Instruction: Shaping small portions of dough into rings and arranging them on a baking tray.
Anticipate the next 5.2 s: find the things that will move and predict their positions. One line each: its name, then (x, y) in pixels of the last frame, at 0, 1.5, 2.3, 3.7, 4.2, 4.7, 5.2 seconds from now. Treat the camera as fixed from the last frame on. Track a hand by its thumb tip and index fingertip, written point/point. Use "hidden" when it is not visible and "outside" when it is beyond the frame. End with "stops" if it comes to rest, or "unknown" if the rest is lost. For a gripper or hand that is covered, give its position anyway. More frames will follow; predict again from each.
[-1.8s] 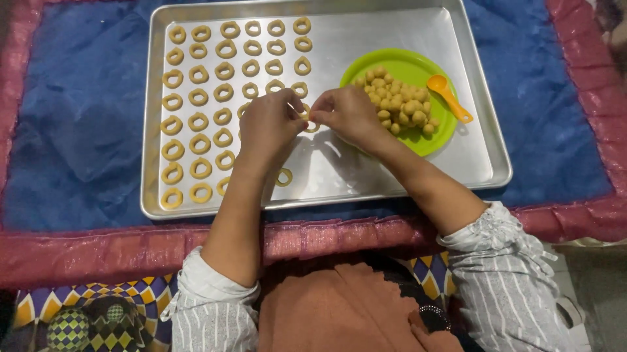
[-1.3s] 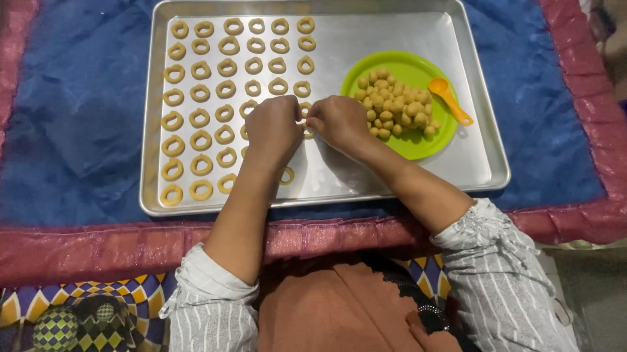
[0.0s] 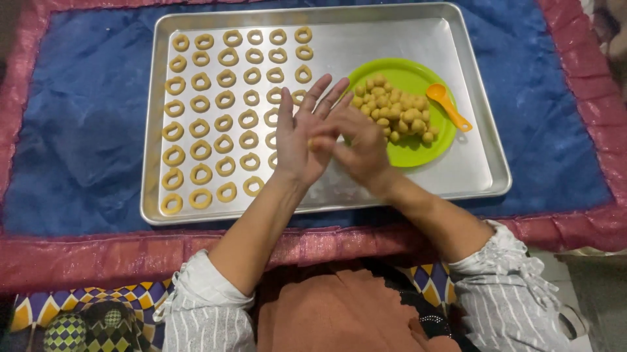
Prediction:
yellow dough piece: (313, 144) hidden (320, 128) (309, 130) (313, 133) (316, 135) (314, 140)
left hand: (283, 93)/(327, 76) (245, 100)/(311, 67) (252, 97)/(329, 74) (246, 98)/(322, 70) (247, 95)/(318, 68) (248, 96)/(325, 70) (244, 100)/(320, 70)
right hand: (313, 144)/(313, 136) (288, 185)/(294, 115) (305, 169)/(323, 91) (295, 180)/(305, 108) (287, 225)/(279, 145) (308, 168)/(326, 90) (299, 206)/(290, 132)

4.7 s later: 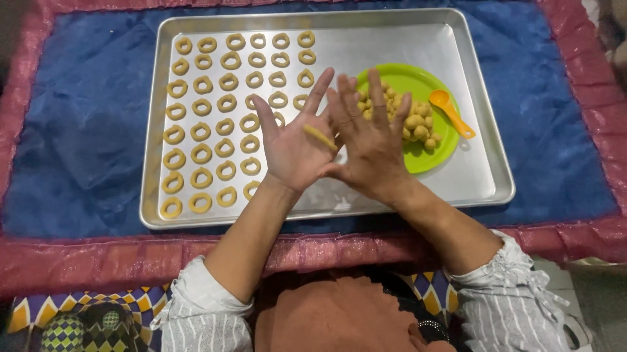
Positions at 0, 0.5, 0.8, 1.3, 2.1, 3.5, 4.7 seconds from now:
yellow dough piece: (319, 137) (317, 141) (316, 144) (314, 145) (311, 146) (345, 124) (340, 134)
left hand: (252, 97)/(329, 71) (248, 101)/(324, 71) (252, 97)/(333, 72) (253, 100)/(327, 72) (258, 97)/(331, 75) (347, 122)/(349, 122) (332, 133)/(334, 121)
right hand: (311, 170)/(330, 91) (301, 208)/(293, 133) (307, 184)/(315, 102) (287, 210)/(284, 137) (296, 192)/(295, 122) (351, 116)/(341, 104) (345, 120)/(348, 112)

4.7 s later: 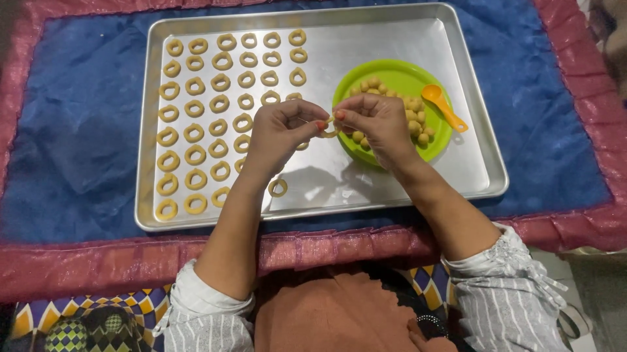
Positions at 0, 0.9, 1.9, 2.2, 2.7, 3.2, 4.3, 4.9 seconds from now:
yellow dough piece: (329, 129) (305, 161) (303, 161) (303, 161) hidden hidden hidden hidden
yellow dough piece: hidden hidden hidden hidden (307, 148) hidden hidden (315, 124)
left hand: (323, 128)/(324, 116) (300, 155)/(296, 152) (295, 115)/(291, 106) (306, 107)/(301, 98) (269, 95)/(317, 70) (241, 108)/(294, 68) (242, 102)/(311, 68) (244, 99)/(317, 69)
right hand: (335, 115)/(338, 107) (310, 159)/(312, 155) (359, 126)/(359, 120) (365, 127)/(366, 124) (303, 149)/(308, 140) (279, 194)/(292, 114) (290, 195)/(294, 113) (298, 171)/(320, 90)

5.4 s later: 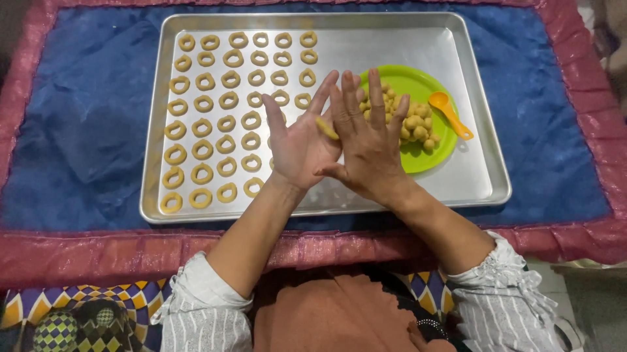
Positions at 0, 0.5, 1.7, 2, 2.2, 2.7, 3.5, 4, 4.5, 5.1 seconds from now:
yellow dough piece: (326, 128) hidden hidden (304, 132) (306, 137) (309, 138) (313, 141) hidden hidden hidden
left hand: (262, 94)/(337, 73) (252, 98)/(323, 68) (252, 97)/(323, 71) (253, 94)/(327, 69) (251, 95)/(327, 69) (251, 96)/(323, 70) (255, 92)/(333, 70) stops
right hand: (311, 167)/(335, 89) (292, 206)/(289, 130) (299, 200)/(293, 127) (297, 188)/(297, 120) (297, 199)/(298, 120) (295, 197)/(292, 125) (311, 181)/(315, 100) (290, 218)/(279, 143) (290, 217)/(277, 144) (294, 212)/(286, 136)

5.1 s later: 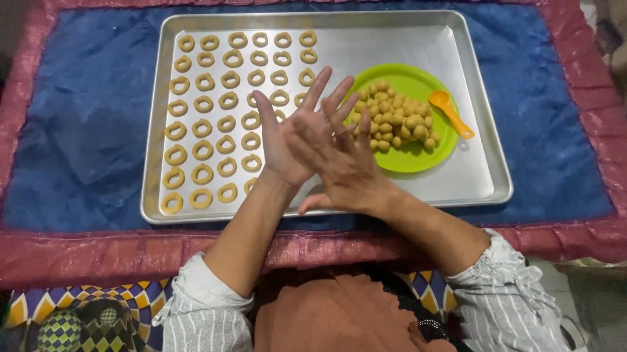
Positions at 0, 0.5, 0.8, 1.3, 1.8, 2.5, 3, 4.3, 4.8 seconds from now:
yellow dough piece: hidden (315, 131) (325, 130) (332, 115) (331, 110) (339, 125) (339, 133) (309, 188) (309, 188)
left hand: (253, 95)/(328, 70) (256, 93)/(339, 76) (275, 95)/(348, 83) (342, 110)/(339, 103) (307, 94)/(303, 89) (336, 124)/(333, 115) (334, 132)/(334, 120) (310, 106)/(309, 99) (314, 107)/(312, 100)
right hand: (293, 211)/(285, 135) (305, 180)/(307, 106) (318, 136)/(319, 118) (335, 124)/(335, 95) (348, 119)/(350, 107) (347, 115)/(348, 107) (337, 127)/(341, 119) (362, 131)/(354, 128) (370, 131)/(367, 126)

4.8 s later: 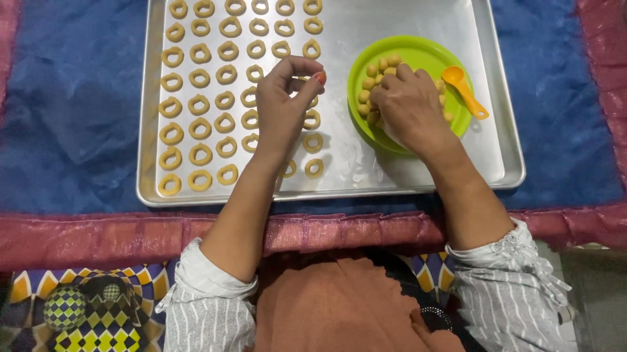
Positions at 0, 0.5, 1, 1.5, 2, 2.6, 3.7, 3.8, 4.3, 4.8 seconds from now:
yellow dough piece: hidden hidden hidden hidden (331, 100) (319, 107) (315, 112) hidden hidden hidden
left hand: (323, 79)/(321, 71) (244, 72)/(301, 33) (252, 83)/(320, 31) (239, 78)/(307, 27) (264, 69)/(344, 41) (261, 62)/(331, 37) (256, 70)/(342, 44) stops
right hand: (380, 108)/(377, 102) (293, 166)/(297, 117) (299, 175)/(314, 90) (288, 188)/(294, 115) (310, 138)/(337, 52) (312, 170)/(316, 87) (311, 185)/(312, 101) (304, 204)/(297, 124) (310, 200)/(304, 117) (311, 213)/(297, 131)

